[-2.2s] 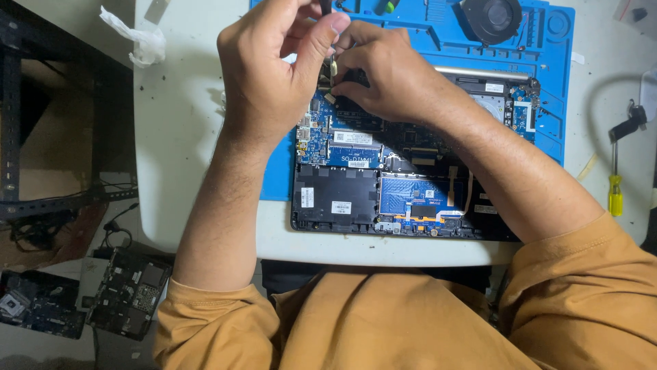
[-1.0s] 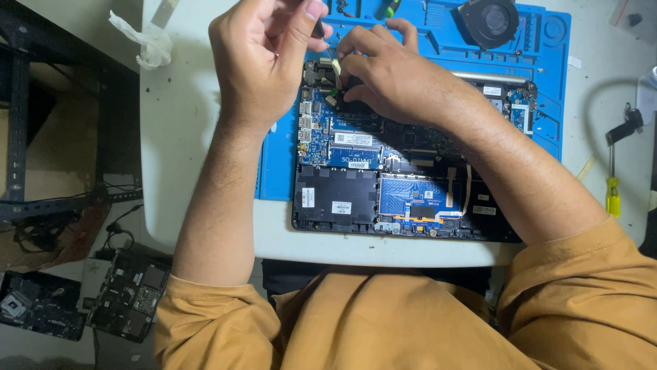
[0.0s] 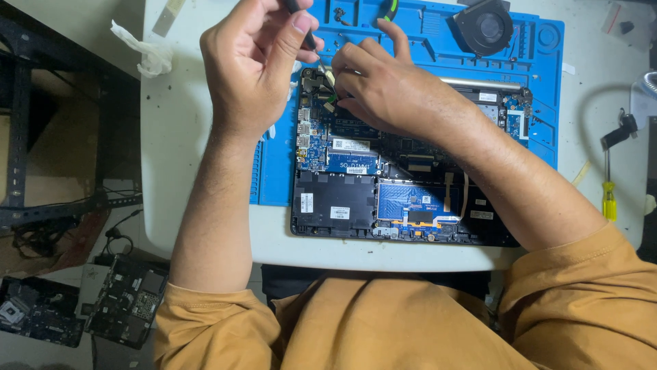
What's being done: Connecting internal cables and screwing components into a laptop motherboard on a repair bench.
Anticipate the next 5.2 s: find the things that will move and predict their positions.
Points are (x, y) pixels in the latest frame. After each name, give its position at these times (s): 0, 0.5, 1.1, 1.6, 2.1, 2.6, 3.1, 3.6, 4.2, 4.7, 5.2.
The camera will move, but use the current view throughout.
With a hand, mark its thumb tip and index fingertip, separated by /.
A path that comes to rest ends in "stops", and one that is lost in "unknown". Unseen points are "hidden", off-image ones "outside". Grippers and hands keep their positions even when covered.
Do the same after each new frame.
blue-capped precision screwdriver: (309, 40) (322, 25) (340, 30) (344, 27) (361, 11) (361, 12) (356, 17) (359, 24) (358, 19) (359, 6) (369, 9)
left hand: (302, 17)/(307, 7) (332, 35)/(334, 32) (344, 43)/(344, 38) (334, 49)/(361, 33) (352, 47)/outside (347, 49)/(351, 52) (366, 61)/(363, 17) (384, 69)/(360, 24) (361, 46)/(344, 51) (373, 42)/(346, 46) (361, 46)/(350, 51)
right hand: (338, 97)/(351, 86) (341, 105)/(346, 99) (339, 101)/(345, 96) (374, 35)/(367, 26) (353, 10)/outside (344, 27)/(353, 2) (332, 43)/(355, 6) (326, 55)/(368, 19) (318, 46)/(369, 7) (348, 13)/outside (353, 19)/(367, 9)

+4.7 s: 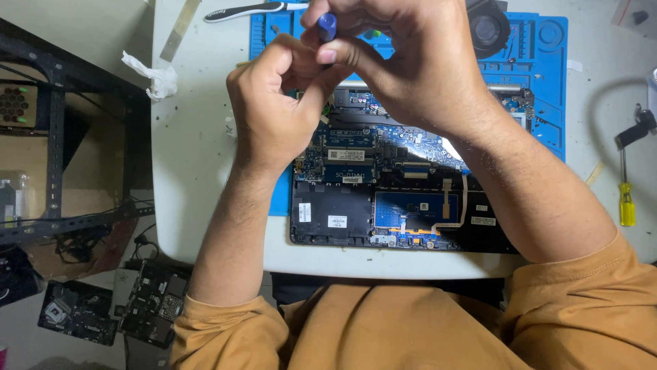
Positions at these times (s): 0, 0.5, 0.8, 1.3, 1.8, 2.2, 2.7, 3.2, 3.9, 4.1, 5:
blue-capped precision screwdriver: (326, 33) (334, 35) (333, 40) (378, 70) (336, 57) (340, 60) (429, 67) (394, 71) stops
thin internal cable with white connector: (322, 104) (322, 104) (322, 104) (322, 104) (322, 104) (322, 104) (322, 110) (324, 116) (322, 117) stops
left hand: (347, 62)/(321, 68) (337, 66)/(325, 73) (338, 69)/(324, 78) (266, 60)/(272, 41) (305, 66)/(306, 70) (311, 77)/(315, 73) (314, 120)/(316, 109) (313, 128)/(326, 129) (314, 126)/(322, 122) (312, 126)/(319, 120) (309, 139)/(312, 125)
right hand: (311, 43)/(315, 28) (316, 49)/(328, 38) (311, 56)/(329, 43) (383, 60)/(354, 58) (345, 58)/(339, 48) (348, 63)/(343, 54) (350, 81)/(343, 63) (327, 116)/(322, 113) (351, 152)/(331, 146) (341, 158)/(322, 139) (346, 142)/(334, 131)

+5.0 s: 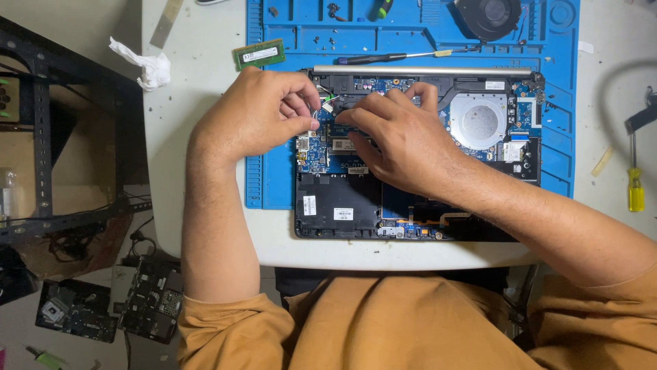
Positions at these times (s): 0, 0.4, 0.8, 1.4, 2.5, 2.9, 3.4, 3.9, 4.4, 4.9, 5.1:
left hand: (314, 129)/(316, 114) (319, 124)/(313, 112) (319, 117)/(317, 117) (325, 119)/(330, 110) (324, 116)/(332, 117) (324, 107)/(329, 80) (321, 81)/(321, 82) (310, 118)/(318, 117) (307, 127)/(311, 126) (297, 120)/(306, 109) (304, 123)/(316, 115)
right hand: (353, 131)/(340, 120) (367, 105)/(350, 96) (381, 130)/(374, 118) (348, 139)/(345, 132) (351, 141)/(332, 130) (326, 107)/(331, 112) (328, 99)/(334, 97) (321, 123)/(322, 123) (327, 130)/(322, 127) (361, 159)/(353, 143) (381, 171)/(370, 156)

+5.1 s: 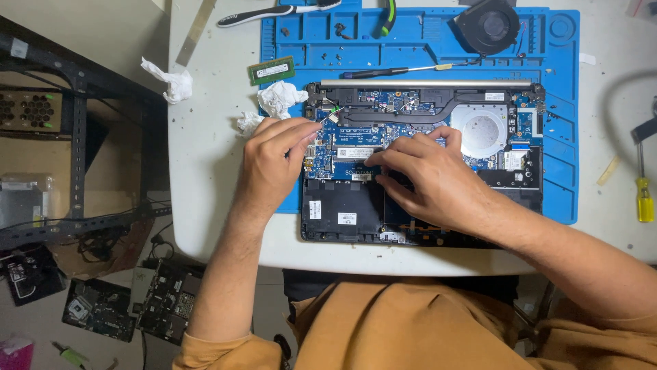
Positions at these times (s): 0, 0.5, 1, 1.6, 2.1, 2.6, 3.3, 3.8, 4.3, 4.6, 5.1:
left hand: (311, 133)/(322, 126) (325, 134)/(328, 132) (320, 133)/(322, 133) (319, 135)/(323, 135) stops
right hand: (383, 179)/(373, 164) (408, 172)/(400, 157) (400, 177)/(395, 164) (355, 156)/(339, 138) (352, 152)/(335, 138) stops

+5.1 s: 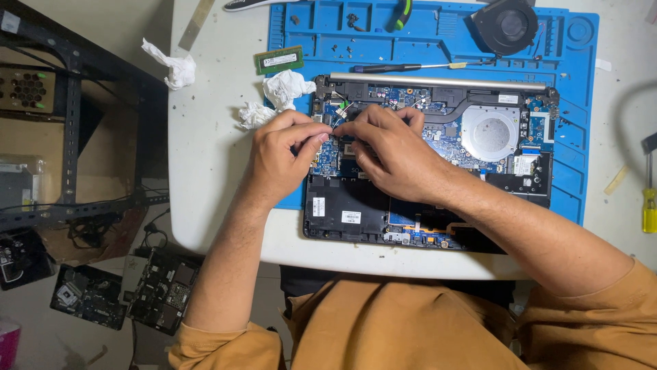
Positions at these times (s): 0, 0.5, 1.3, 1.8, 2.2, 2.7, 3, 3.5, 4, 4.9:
black laptop cooling fan: (506, 26) (506, 26) (506, 26) (506, 26) (506, 26) (506, 26) (506, 26) (501, 30) (522, 52) (499, 136)
left hand: (323, 131)/(331, 129) (322, 133)/(330, 132) (323, 133)/(328, 131) (323, 135)/(328, 129) (324, 136)/(328, 128) (326, 134)/(325, 130) (312, 141)/(306, 135) (312, 147)/(306, 141) (309, 147)/(305, 142) (313, 151)/(308, 146)
right hand: (358, 146)/(341, 133) (361, 143)/(343, 134) (342, 137)/(340, 133) (341, 138)/(340, 133) (340, 138)/(339, 135) (341, 137)/(341, 133) (463, 73)/(443, 21) (513, 68)/outside (507, 95)/(524, 14) (483, 169)/(496, 110)

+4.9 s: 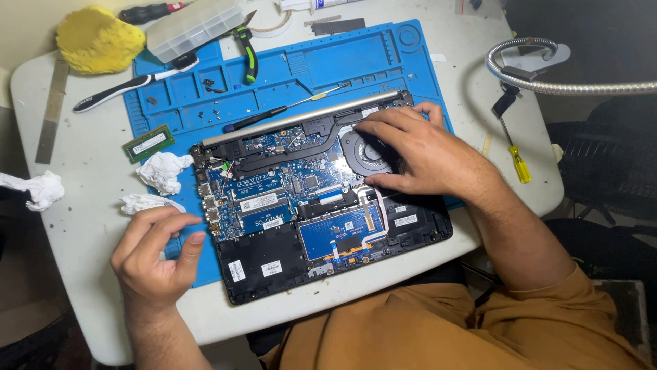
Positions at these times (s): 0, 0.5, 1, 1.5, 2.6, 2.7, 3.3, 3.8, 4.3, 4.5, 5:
black laptop cooling fan: (369, 151) (367, 147) (366, 145) (368, 145) (369, 139) (367, 140) (371, 140) (371, 139) (377, 136) (373, 137) (380, 138)
left hand: (197, 228)/(196, 222) (202, 229)/(200, 223) (205, 229)/(201, 224) (221, 225)/(215, 222) (374, 168)/(377, 161) (370, 168)/(374, 165) (376, 170)/(373, 169) (372, 171)/(377, 168) (389, 180)/(392, 175) (386, 179)/(390, 176) (378, 159)/(376, 158)
right hand: (370, 182)/(358, 129) (366, 174)/(359, 129) (362, 171)/(363, 123) (395, 132)/(385, 111) (406, 180)/(408, 177) (411, 173)/(411, 171) (410, 172)/(411, 170) (409, 182)/(412, 173) (432, 155)/(431, 143) (430, 155)/(430, 145) (401, 183)/(408, 177)

